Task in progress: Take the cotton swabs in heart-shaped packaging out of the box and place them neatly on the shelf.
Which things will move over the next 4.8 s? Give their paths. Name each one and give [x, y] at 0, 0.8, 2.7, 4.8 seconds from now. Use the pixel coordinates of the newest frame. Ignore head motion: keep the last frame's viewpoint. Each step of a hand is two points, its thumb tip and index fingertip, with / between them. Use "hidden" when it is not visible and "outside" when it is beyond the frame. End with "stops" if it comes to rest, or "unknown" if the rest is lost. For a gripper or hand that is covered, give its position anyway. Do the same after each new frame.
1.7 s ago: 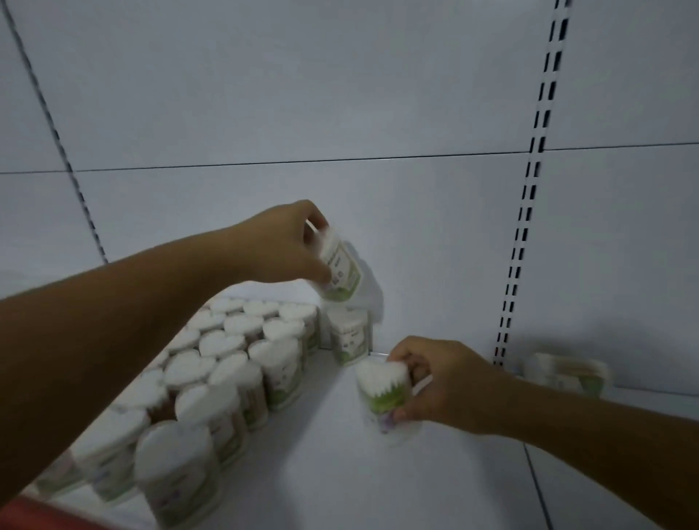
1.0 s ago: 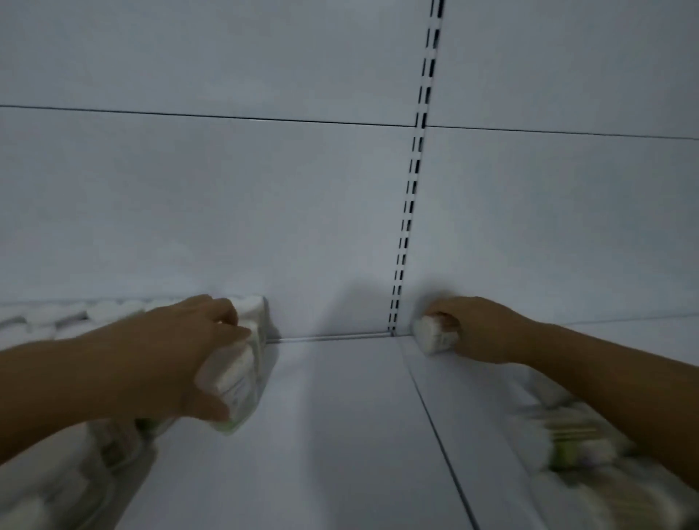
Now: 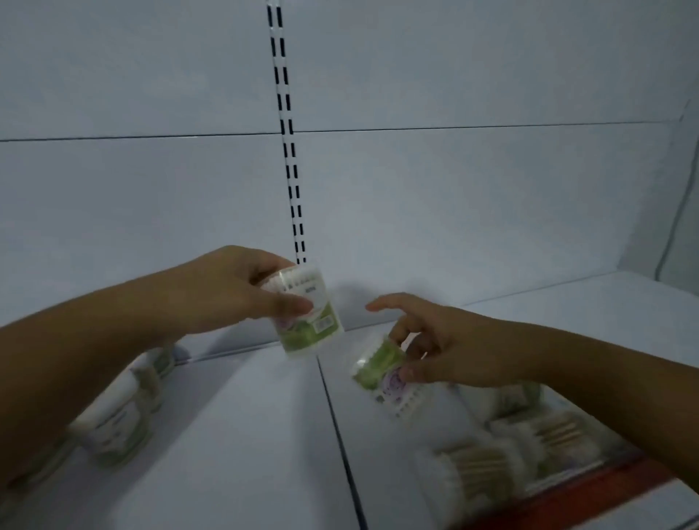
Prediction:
heart-shaped cotton swab box: [303, 309] [18, 478] hidden outside
heart-shaped cotton swab box: [390, 377] [136, 404] hidden outside
heart-shaped cotton swab box: [472, 479] hidden [459, 452] hidden
left hand: [314, 309]/[315, 295] [69, 516]/[114, 395] [492, 456]/[476, 415] unknown
right hand: [395, 375]/[363, 314] [136, 495]/[157, 378] [539, 433]/[508, 396] outside/[39, 437]

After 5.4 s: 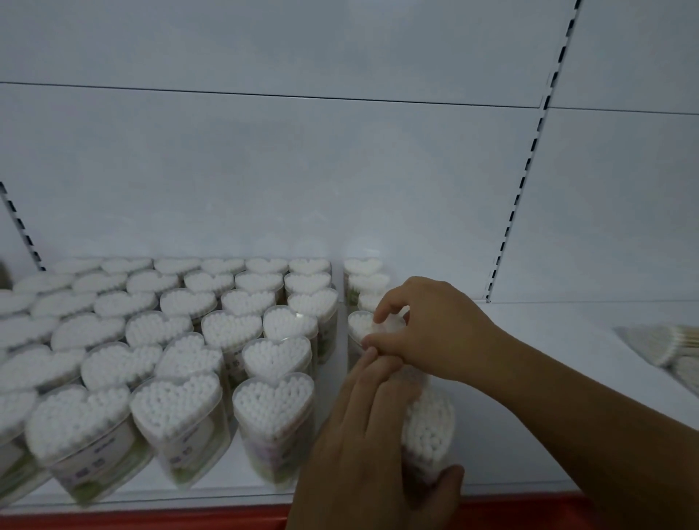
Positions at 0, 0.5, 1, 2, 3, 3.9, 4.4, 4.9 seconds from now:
heart-shaped cotton swab box: [406, 366] [411, 354] [408, 348] [394, 364] stops
heart-shaped cotton swab box: hidden [419, 417] [421, 419] [393, 421] stops
heart-shaped cotton swab box: outside outside outside outside outside [679, 342] hidden hidden
right hand: [357, 338]/[367, 323] [386, 318]/[384, 303] [427, 343]/[403, 329] [311, 308]/[303, 300] outside outside unknown

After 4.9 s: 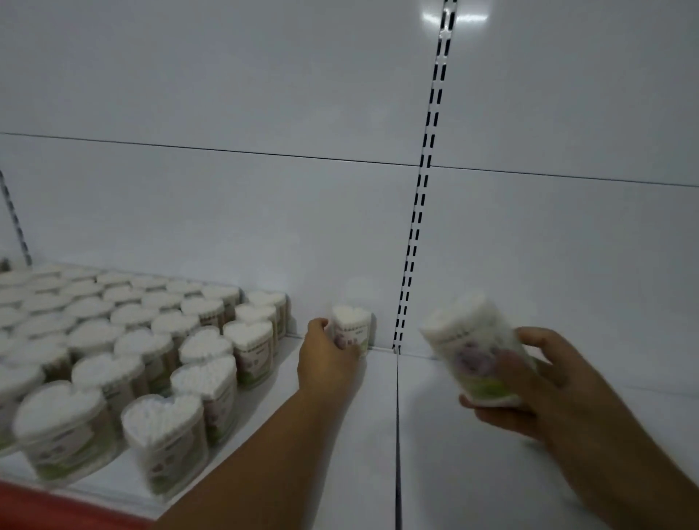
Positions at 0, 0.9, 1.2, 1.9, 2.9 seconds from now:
heart-shaped cotton swab box: hidden [340, 317] [333, 327] [325, 334] [325, 334]
heart-shaped cotton swab box: [552, 420] [552, 420] [552, 420] [552, 420] [333, 356]
heart-shaped cotton swab box: [592, 476] [592, 476] [592, 476] [592, 476] [384, 400]

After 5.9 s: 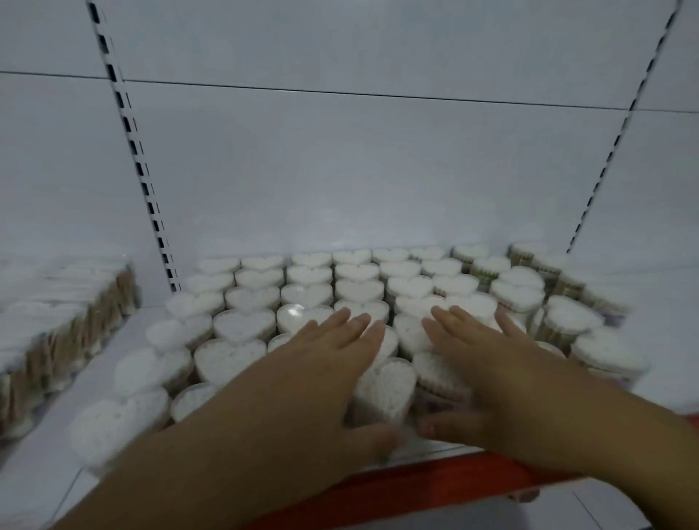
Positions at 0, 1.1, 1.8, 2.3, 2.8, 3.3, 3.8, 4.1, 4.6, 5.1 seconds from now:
heart-shaped cotton swab box: [490, 269] [490, 269] [490, 269] [490, 269] [490, 269] [490, 269] [490, 269] [490, 269] [490, 266] [467, 272]
left hand: [423, 451]/[418, 305] [492, 396]/[480, 338] [487, 383]/[491, 331] [500, 418]/[441, 378] [575, 411]/[541, 293] [545, 417]/[519, 291] [540, 422]/[511, 293] [574, 322]/[518, 281] [481, 273]/[455, 249] [451, 272]/[443, 248]
right hand: [411, 432]/[412, 299] [435, 312]/[420, 299] [459, 333]/[447, 331] [456, 336]/[442, 328] [561, 341]/[508, 276] [495, 290]/[461, 282] [533, 291]/[500, 266] [597, 294]/[550, 269] [504, 248]/[500, 261] [465, 261]/[454, 257]

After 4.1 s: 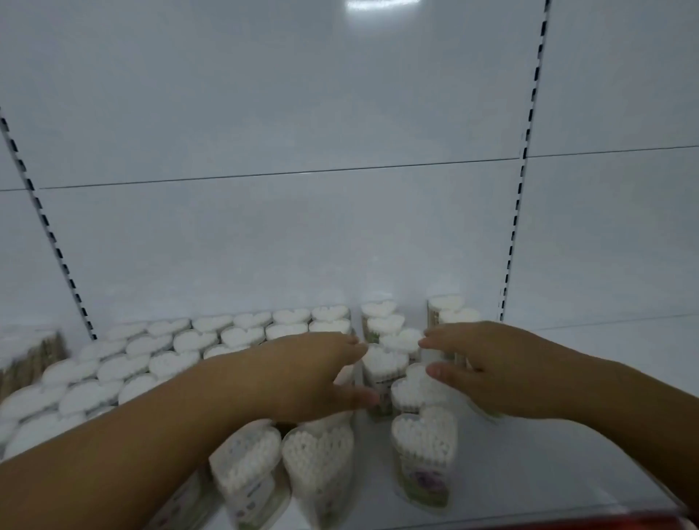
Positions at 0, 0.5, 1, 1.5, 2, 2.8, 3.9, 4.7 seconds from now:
heart-shaped cotton swab box: [384, 327] [385, 325] [367, 332] [380, 328] stops
heart-shaped cotton swab box: [402, 343] [402, 343] [395, 344] [389, 346] stops
heart-shaped cotton swab box: [421, 391] [421, 391] [421, 391] [421, 391] [421, 391] hidden hidden [429, 408]
left hand: [385, 400]/[376, 347] [351, 336]/[345, 308] [339, 333]/[344, 306] stops
right hand: [419, 367]/[405, 334] [392, 307]/[392, 320] [360, 321]/[350, 316] [382, 341]/[392, 325] [365, 343]/[372, 326] [370, 391]/[365, 368] [369, 392]/[376, 371] [448, 421]/[416, 389]

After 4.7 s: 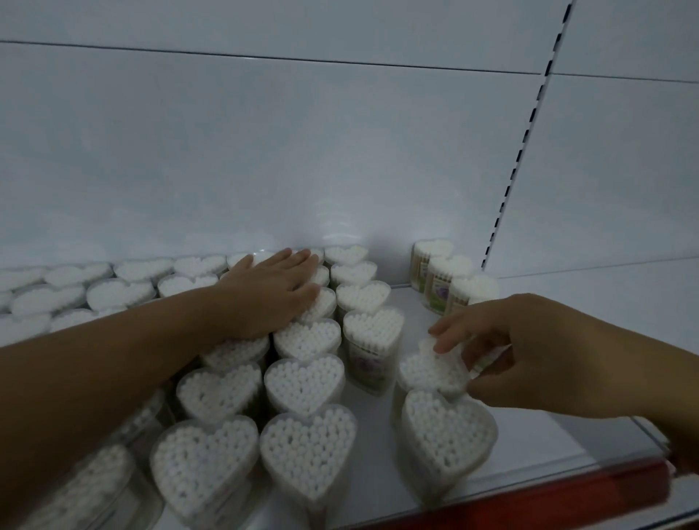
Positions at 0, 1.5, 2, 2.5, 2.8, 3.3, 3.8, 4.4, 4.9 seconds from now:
heart-shaped cotton swab box: [433, 374] hidden [383, 371] [383, 371] [383, 371] [383, 371] [383, 371] hidden hidden
heart-shaped cotton swab box: [447, 439] [403, 440] [402, 421] stops
heart-shaped cotton swab box: [430, 260] [430, 260] [430, 260] [432, 258] [430, 258] [389, 255] stops
heart-shaped cotton swab box: [448, 280] [448, 280] [448, 280] [450, 274] [446, 275] [403, 274] stops
heart-shaped cotton swab box: [473, 293] [473, 293] [473, 293] [475, 291] [466, 295] [418, 300] stops
heart-shaped cotton swab box: [497, 321] [497, 321] [497, 321] [499, 324] [487, 331] [444, 347] [432, 348] [440, 343] [476, 336]
left hand: [313, 282]/[318, 251] [426, 380]/[455, 339] [356, 286]/[356, 251] [357, 284]/[365, 253] [350, 286]/[357, 255] [350, 289]/[357, 262] [369, 265]/[370, 237] [481, 366]/[474, 313] [459, 357]/[441, 279]

